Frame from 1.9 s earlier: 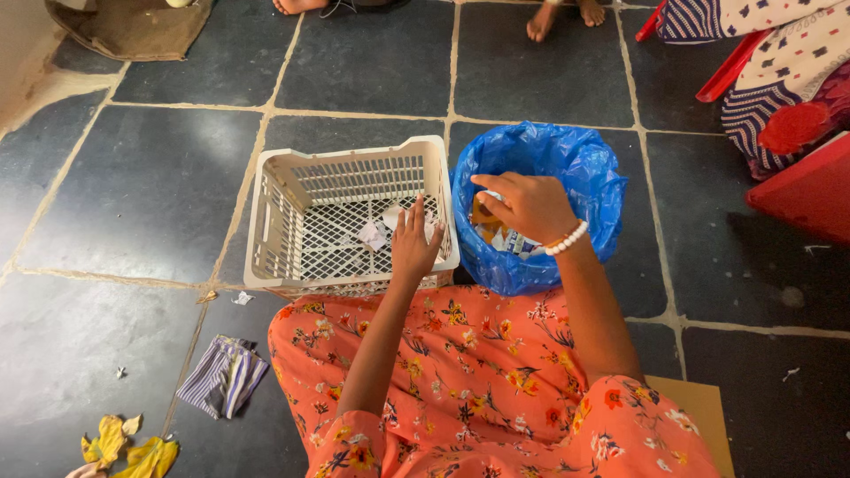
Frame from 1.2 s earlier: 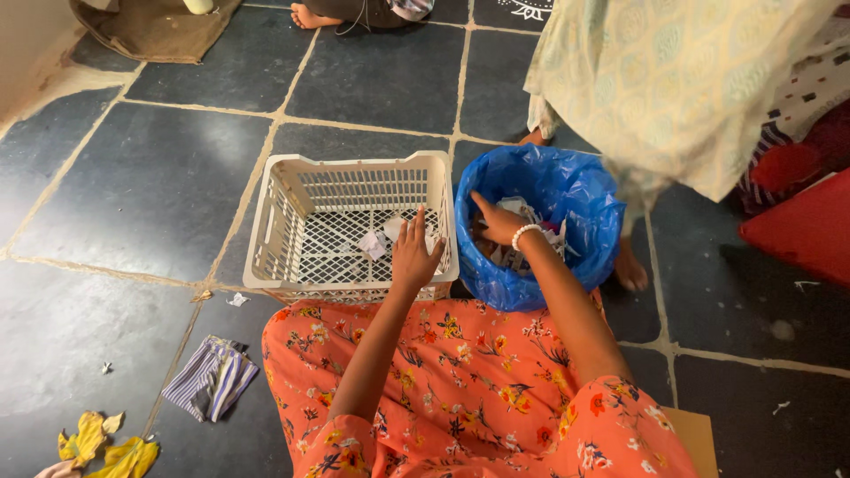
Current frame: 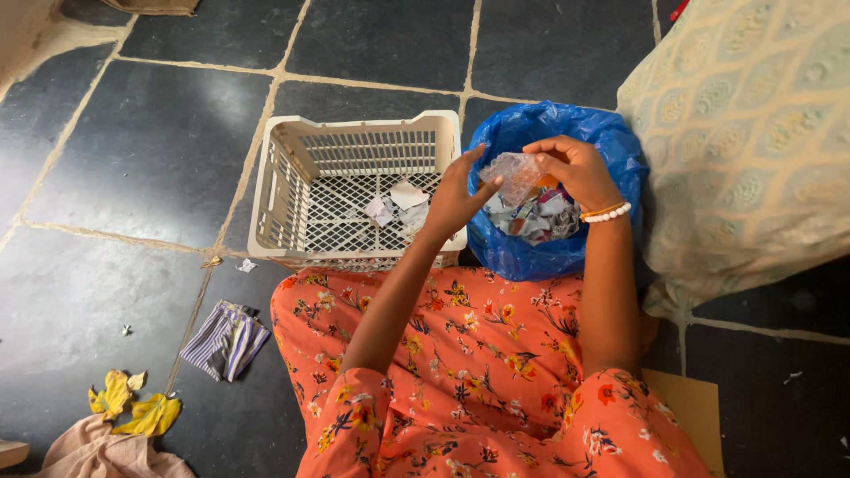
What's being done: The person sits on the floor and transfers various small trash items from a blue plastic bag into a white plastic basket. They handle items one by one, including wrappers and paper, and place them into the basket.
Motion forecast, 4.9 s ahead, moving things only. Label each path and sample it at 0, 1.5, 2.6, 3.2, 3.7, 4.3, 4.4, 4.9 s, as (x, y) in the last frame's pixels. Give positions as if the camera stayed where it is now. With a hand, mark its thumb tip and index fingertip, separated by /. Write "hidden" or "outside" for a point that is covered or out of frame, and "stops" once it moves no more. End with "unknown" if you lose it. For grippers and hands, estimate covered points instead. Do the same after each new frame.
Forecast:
clear plastic piece: (511, 175) (334, 202) stops
orange wrapper: (546, 178) (467, 168) (415, 186) stops
small white scrap: hidden hidden hidden (493, 187) (456, 189) (417, 191) stops
blue and white wrapper: hidden hidden hidden (519, 209) hidden hidden hidden (506, 160)
left hand: (499, 182)/(479, 149) (473, 162)/(475, 117) (414, 181)/(401, 152) (494, 191)/(475, 143) (418, 187)/(418, 151) (412, 200)/(402, 175) (413, 201)/(405, 176) (497, 191)/(478, 147)
right hand: (538, 157)/(528, 152) (475, 150)/(467, 144) (516, 229)/(513, 218) (516, 180)/(509, 176) (510, 208)/(495, 180) (521, 224)/(510, 200) (528, 216)/(518, 201) (508, 174)/(500, 152)

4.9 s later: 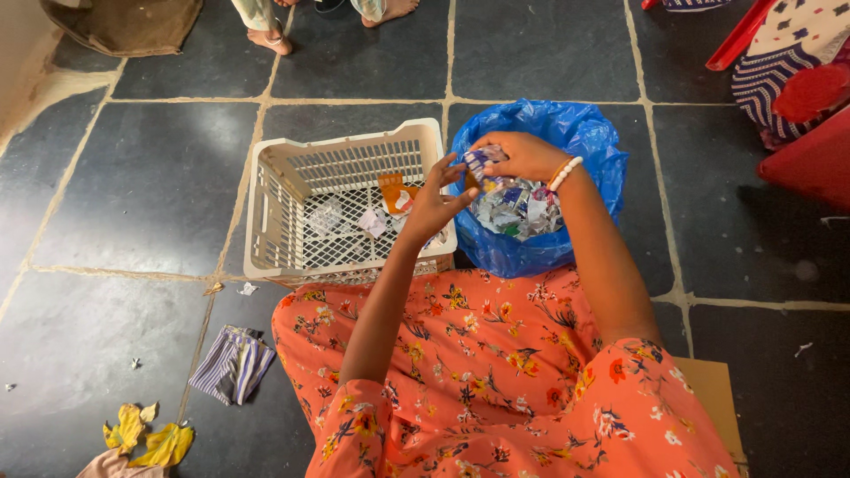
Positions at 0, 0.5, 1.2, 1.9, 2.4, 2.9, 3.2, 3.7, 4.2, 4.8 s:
blue and white wrapper: (481, 159) (412, 171) (366, 187) stops
crumpled pinkish-white wrapper: hidden hidden (502, 201) (463, 166) (384, 216) (384, 216) (384, 216) hidden hidden hidden
tiny paper scrap: hidden hidden hidden hidden hidden hidden hidden (513, 196) (425, 176) (394, 200)
left hand: (477, 191)/(453, 150) (413, 183)/(396, 171) (435, 204)/(419, 179) (469, 175)/(459, 148) (367, 198)/(351, 175) (375, 198)/(367, 183) (377, 192)/(375, 185) (439, 181)/(433, 170) (433, 182)/(423, 156) (401, 198)/(368, 168)
right hand: (486, 173)/(476, 153) (501, 179)/(505, 154) (512, 204)/(501, 202) (477, 159)/(462, 145) (504, 178)/(499, 159) (510, 238)/(495, 220) (525, 246)/(514, 244) (522, 205)/(502, 200) (481, 162)/(470, 150) (525, 236)/(517, 227)

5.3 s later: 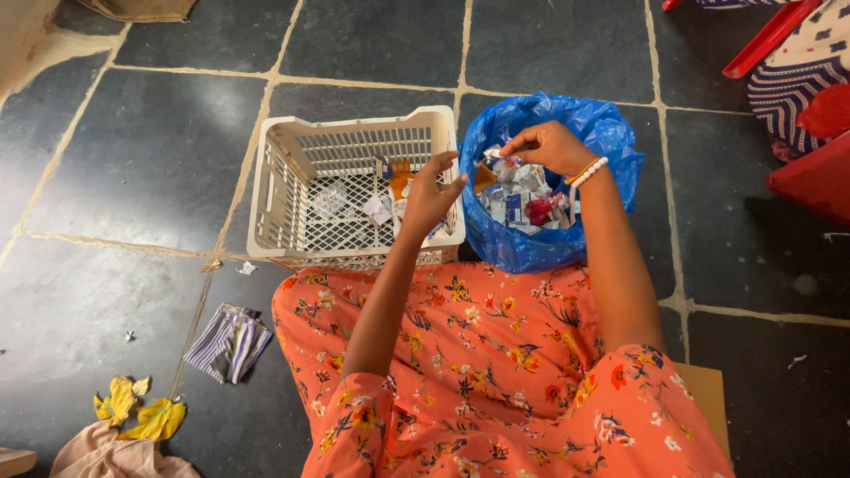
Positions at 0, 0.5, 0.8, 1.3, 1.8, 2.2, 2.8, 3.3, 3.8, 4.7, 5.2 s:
clear wrapper with blue print: (494, 155) (442, 158) (419, 160) (420, 209) (420, 209) (420, 209) (420, 209) (420, 209) hidden hidden hidden
white and green card packet: hidden hidden hidden hidden hidden hidden (493, 146) (375, 163) (334, 209) stops
left hand: (466, 177)/(456, 151) (453, 166)/(447, 139) (407, 159)/(405, 155) (400, 190)/(367, 160) (404, 190)/(390, 173) (405, 188)/(401, 179) (478, 186)/(458, 141) (389, 183)/(357, 155) (414, 204)/(387, 159) (417, 161)/(389, 140) (424, 179)/(374, 153)
right hand: (514, 162)/(502, 154) (451, 162)/(437, 154) (442, 149)/(430, 139) (519, 158)/(521, 145) (526, 230)/(525, 213) (536, 204)/(537, 194) (524, 151)/(523, 147) (490, 166)/(483, 138) (502, 216)/(486, 203) (475, 170)/(472, 137) (525, 220)/(521, 213)

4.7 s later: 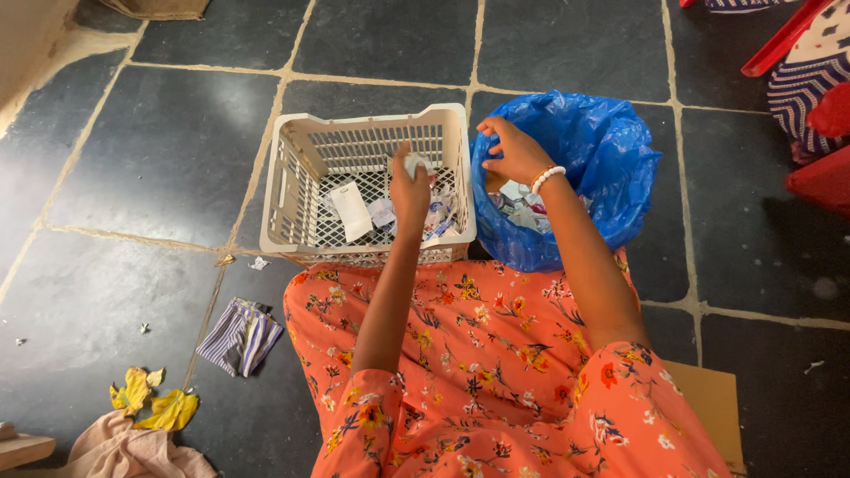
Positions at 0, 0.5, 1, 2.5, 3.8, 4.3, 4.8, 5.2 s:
small white and orange wrapper: hidden hidden (526, 185) (323, 234) stops
orange wrapper piece: (494, 181) (494, 181) (494, 181) hidden (416, 159) (434, 190) stops
left hand: (427, 160)/(398, 139) (433, 178)/(384, 152) (463, 184)/(452, 160) (433, 188)/(382, 166) (396, 178)/(383, 144) (408, 195)/(392, 172) (412, 193)/(402, 175) (448, 187)/(437, 163)
right hand: (485, 170)/(482, 135) (535, 219)/(531, 212) (533, 179)/(528, 174) (494, 210)/(485, 194) (507, 154)/(495, 138) (518, 219)/(497, 199) (511, 206)/(507, 200) (528, 145)/(525, 139)

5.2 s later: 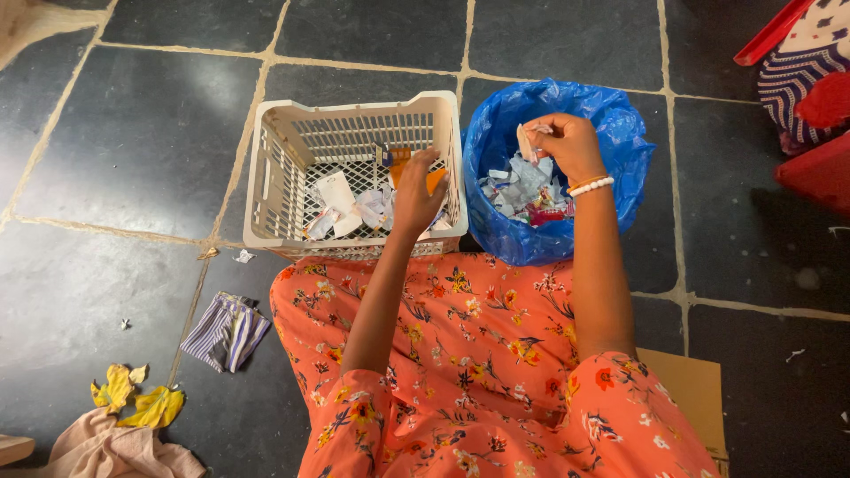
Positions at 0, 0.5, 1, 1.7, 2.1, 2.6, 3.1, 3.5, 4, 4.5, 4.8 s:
narrow pale wrapper: (529, 141) (464, 142) hidden hidden hidden hidden hidden hidden hidden hidden hidden
crumpled white plastic film: hidden hidden hidden hidden (510, 133) (399, 141) (372, 180) stops
shiny translucent wrapper: hidden hidden hidden hidden hidden hidden hidden hidden hidden (496, 150) (467, 149)
white paper scrap: hidden hidden hidden hidden hidden hidden hidden hidden hidden (523, 150) (488, 156)
left hand: (446, 178)/(435, 154) (466, 157)/(461, 128) (404, 181)/(384, 153) (425, 185)/(409, 159) (479, 177)/(461, 142) (413, 150)/(407, 132) (390, 186)/(360, 161) (398, 184)/(374, 162) (401, 184)/(379, 157) (484, 170)/(466, 133) (477, 157)/(467, 127)
right hand: (528, 136)/(525, 130) (489, 149)/(483, 129) (523, 187)/(517, 159) (528, 175)/(516, 164) (531, 124)/(525, 115) (500, 123)/(491, 110) (515, 205)/(506, 184) (498, 202)/(492, 195) (498, 193)/(496, 189) (517, 142)/(512, 134) (481, 141)/(476, 134)

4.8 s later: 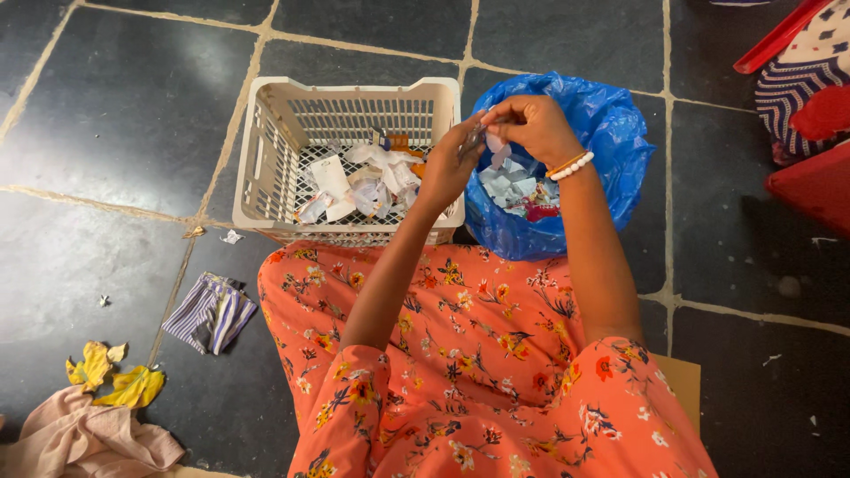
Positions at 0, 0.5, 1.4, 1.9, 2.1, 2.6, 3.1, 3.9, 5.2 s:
shiny translucent wrapper: (475, 135) (361, 197) stops
small translucent scrap: hidden hidden hidden hidden hidden hidden (503, 146) (445, 124) hidden
left hand: (485, 145)/(477, 113) (420, 168)/(399, 136) (405, 158)/(386, 138) (428, 162)/(423, 146) (442, 161)/(439, 143) (457, 160)/(460, 138) (508, 154)/(493, 111) (436, 123)/(442, 109) (443, 158)/(446, 151)
right hand: (491, 127)/(486, 120) (497, 118)/(496, 110) (505, 194)/(492, 188) (506, 190)/(492, 189) (516, 172)/(500, 163) (488, 205)/(477, 198) (508, 146)/(500, 138) (495, 187)/(483, 159) (547, 140)/(547, 141)

